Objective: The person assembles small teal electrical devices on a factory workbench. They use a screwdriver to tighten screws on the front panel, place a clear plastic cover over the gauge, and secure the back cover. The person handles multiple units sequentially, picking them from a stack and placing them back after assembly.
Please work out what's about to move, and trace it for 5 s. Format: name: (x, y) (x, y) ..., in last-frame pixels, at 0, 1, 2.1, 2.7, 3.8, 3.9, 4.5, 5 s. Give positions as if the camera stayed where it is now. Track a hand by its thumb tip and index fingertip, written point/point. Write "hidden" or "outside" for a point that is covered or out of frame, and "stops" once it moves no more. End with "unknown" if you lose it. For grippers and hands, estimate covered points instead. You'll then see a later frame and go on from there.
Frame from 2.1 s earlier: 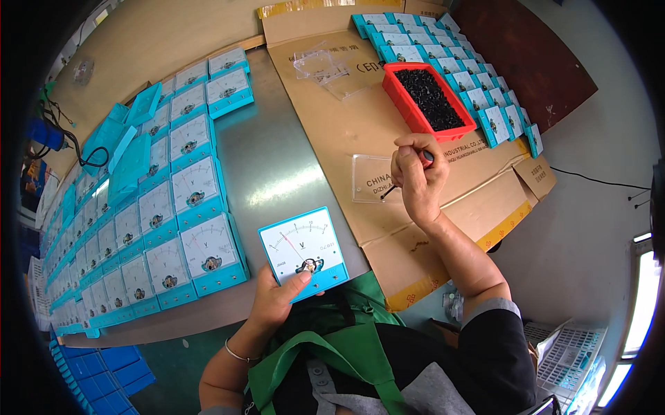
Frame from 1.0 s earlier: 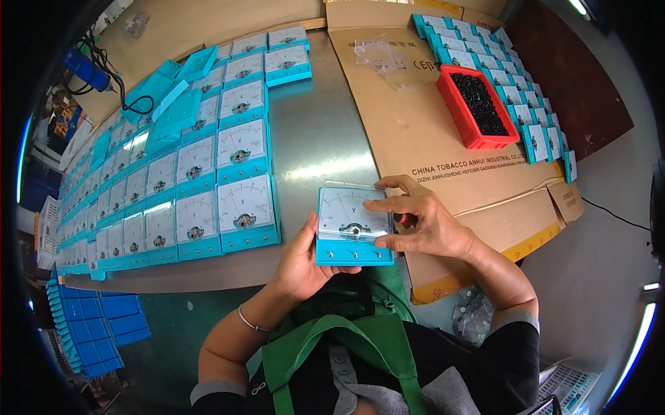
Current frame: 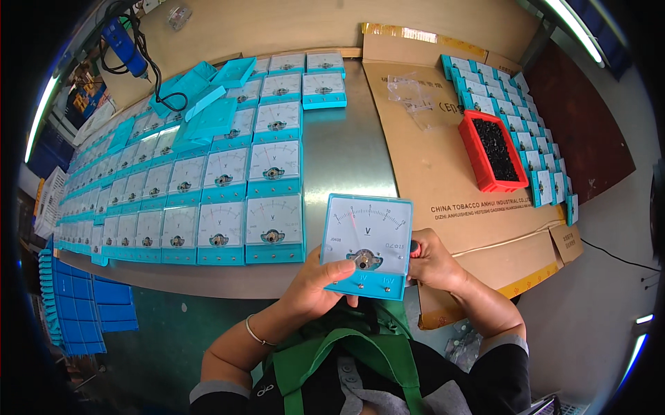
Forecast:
teal voltmeter panel: (367, 247) (380, 259) (357, 254) (286, 244) (291, 304) (312, 310) (359, 315) (424, 331)
red-handled screwdriver: (415, 249) (435, 253) (435, 216) (353, 209) (475, 212) hidden hidden hidden
clear plastic gauge cover: (368, 236) (380, 245) (357, 242) (267, 227) hidden hidden hidden hidden
teal plastic back cover: (215, 116) (215, 116) (215, 116) (215, 116) (427, 206) (428, 207) (454, 218) (430, 312)
left hand: (355, 267)/(367, 247) (366, 277)/(372, 252) (347, 272)/(315, 204) (301, 261)/(271, 190) (269, 311)/(315, 233) (278, 310)/(320, 238) (317, 300)/(357, 238) (396, 317)/(420, 249)
right hand: (388, 265)/(384, 266) (404, 266)/(398, 250) (409, 217)/(408, 223) (319, 231)/(324, 218) (467, 211)/(455, 198) (461, 209)/(458, 189) (428, 243)/(448, 201) (417, 342)/(444, 279)

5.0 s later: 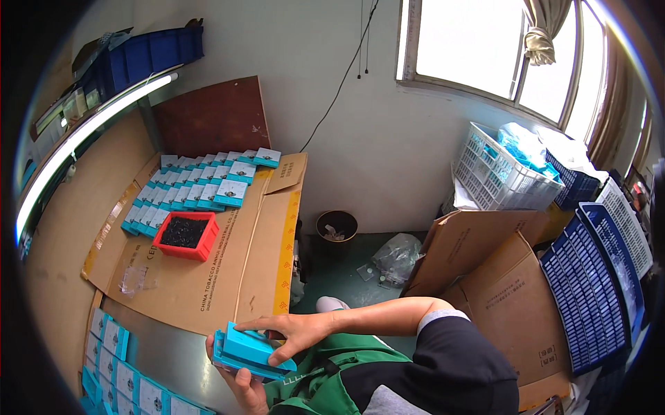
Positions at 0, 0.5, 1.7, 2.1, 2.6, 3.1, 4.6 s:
teal voltmeter panel: (247, 360) (214, 387) (181, 383) (196, 355) (136, 345) stops
teal voltmeter panel: (267, 158) (267, 158) (267, 158) (267, 158) (267, 158) (268, 151) (217, 383)
red-handled screwdriver: hidden (256, 344) (216, 359) (225, 324) hidden hidden (204, 345)
clear plastic gauge cover: hidden (200, 390) (184, 390) (189, 352) (132, 343) stops
teal plastic back cover: (253, 345) (234, 356) (182, 369) (212, 350) hidden hidden hidden
left hand: (238, 374)/(210, 337) (220, 390)/(192, 360) (223, 377)/(166, 376) (231, 376)/(202, 346) (152, 363)/(129, 338) (188, 382)/(162, 363) (236, 385)/(230, 374)
right hand: (273, 362)/(239, 325) (249, 356)/(222, 341) (222, 384)/(186, 357) (191, 331)/(203, 339) (263, 192)/(264, 186) (263, 167)/(272, 156) (195, 346)/(196, 345)

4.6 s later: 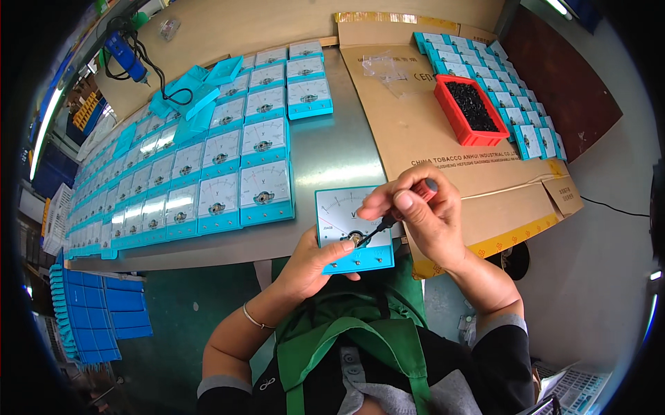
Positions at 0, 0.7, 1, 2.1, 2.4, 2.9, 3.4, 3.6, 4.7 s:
teal voltmeter panel: (353, 229) (351, 198) (360, 200) (354, 197) (352, 197) (352, 200) (349, 198) (347, 197) (356, 198)
red-handled screwdriver: (407, 203) (383, 169) (400, 95) hidden hidden (453, 169) (437, 183) (433, 177) (457, 155)
clear plastic gauge cover: (397, 84) (397, 84) (398, 81) (422, 171) stops
left hand: (353, 244)/(358, 226) (356, 227)/(358, 215) (358, 236)/(360, 220) (349, 227)/(351, 215) (350, 228)/(352, 216) (350, 229)/(352, 215) (350, 230)/(352, 218) (350, 233)/(353, 221) (347, 226)/(348, 214)
right hand: (402, 193)/(398, 191) (377, 149)/(370, 156) (393, 99)/(397, 96) (476, 120)/(478, 116) (475, 120)/(477, 117) (437, 174)/(435, 171) (427, 191)/(423, 186) (429, 192)/(425, 187) (448, 134)/(445, 131)

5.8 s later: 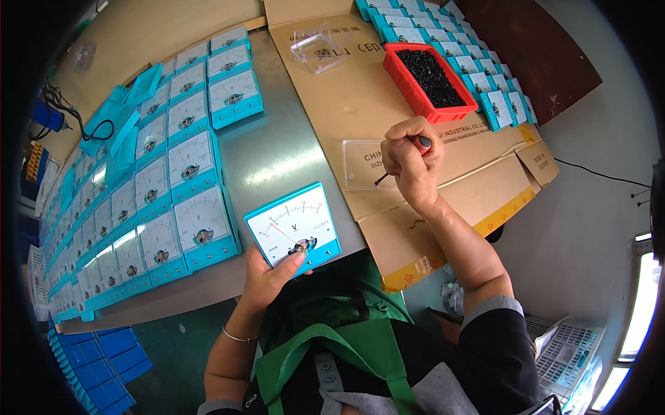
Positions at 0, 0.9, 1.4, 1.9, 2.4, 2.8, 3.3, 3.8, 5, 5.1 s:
teal voltmeter panel: (294, 230) (363, 205) (370, 208) (364, 207) (335, 239) (323, 234) (337, 245) (314, 242) (309, 249) (307, 249)
red-handled screwdriver: (415, 150) (428, 176) (419, 169) (423, 174) (426, 185) (386, 228) (392, 237) (373, 236) hidden hidden
clear plastic gauge cover: (370, 165) (370, 165) (370, 165) (370, 165) (403, 165) (320, 222) (338, 233) (310, 235) (305, 239) (301, 238)
left hand: (301, 252)/(302, 235) (349, 227)/(351, 206) (351, 225)/(355, 217) (349, 225)/(355, 219) (340, 266)/(335, 229) (273, 226)/(316, 221) (283, 233)/(331, 231) (307, 263)/(310, 234) (295, 273)/(314, 243) (294, 271)/(310, 239)
right hand: (395, 136)/(389, 136) (389, 177)/(397, 161) (382, 166)/(394, 145) (375, 173)/(397, 145) (409, 189)/(424, 176) (360, 259)/(347, 206) (371, 267)/(356, 224) (347, 254)/(354, 250) (325, 267)/(321, 259) (328, 264)/(323, 254)

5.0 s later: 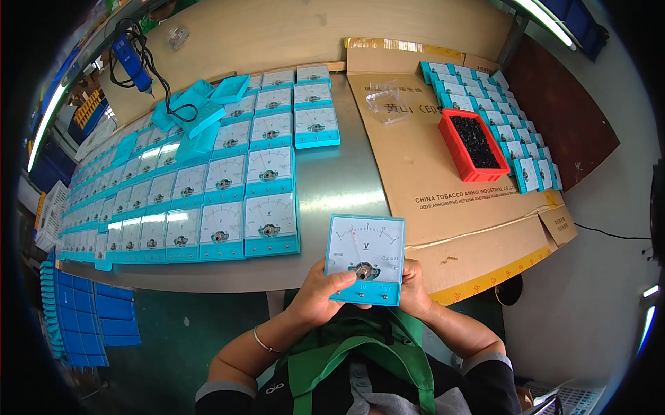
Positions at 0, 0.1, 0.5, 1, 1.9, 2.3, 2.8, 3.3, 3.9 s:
teal voltmeter panel: (365, 259) (363, 259) (318, 219) (231, 263) (226, 256) (252, 262) (275, 254) (300, 254) (326, 211)
red-handled screwdriver: hidden hidden (360, 246) (346, 201) (325, 136) (375, 189) (353, 262) (337, 253) (371, 223)
clear plastic gauge cover: (366, 249) (363, 247) (305, 224) hidden hidden (223, 258) (252, 249) (281, 254) (317, 222)
teal plastic back cover: (196, 144) (196, 144) (196, 144) (194, 145) (264, 134) (336, 176) (305, 228) (305, 245) (332, 199)
left hand: (351, 274)/(367, 258) (350, 273)/(364, 254) (318, 259)/(254, 200) (220, 283)/(212, 223) (207, 268)/(213, 218) (248, 280)/(239, 217) (279, 268)/(257, 209) (317, 280)/(272, 212) (369, 249)/(317, 193)
right hand: (368, 283)/(367, 274) (371, 280)/(369, 271) (337, 251)/(356, 240) (216, 161)/(210, 148) (300, 146)/(290, 131) (352, 201)/(342, 166) (321, 246)/(312, 207) (323, 291)/(312, 216) (344, 239)/(357, 200)

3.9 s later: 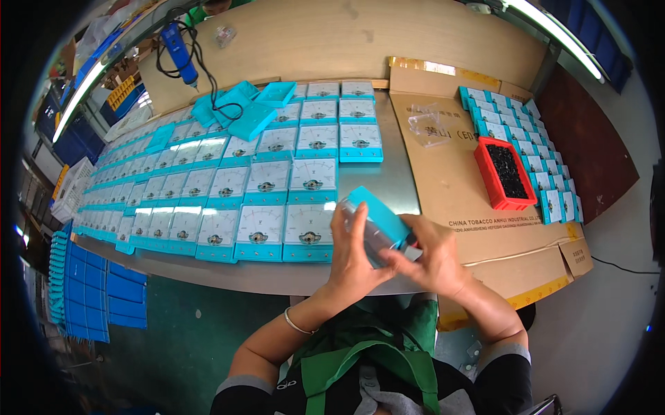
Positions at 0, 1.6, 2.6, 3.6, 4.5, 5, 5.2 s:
teal voltmeter panel: (371, 225) (372, 207) stops
red-handled screwdriver: (412, 241) (281, 155) (307, 160) (269, 141) (364, 170) hidden hidden
clear plastic gauge cover: (364, 234) (373, 197) stops
teal plastic back cover: (251, 120) (251, 120) (320, 97) (385, 109) stops
clear plastic gauge cover: hidden (254, 143) (290, 159) (249, 147) hidden hidden hidden
left hand: (405, 265)/(367, 207) (234, 149)/(241, 142) (293, 86)/(280, 79) unknown
right hand: (386, 254)/(402, 218) (268, 176)/(264, 138) (293, 180)/(291, 147) (261, 156)/(260, 135) (348, 171)/(341, 150) (538, 199)/(543, 200) (522, 194)/(531, 188)

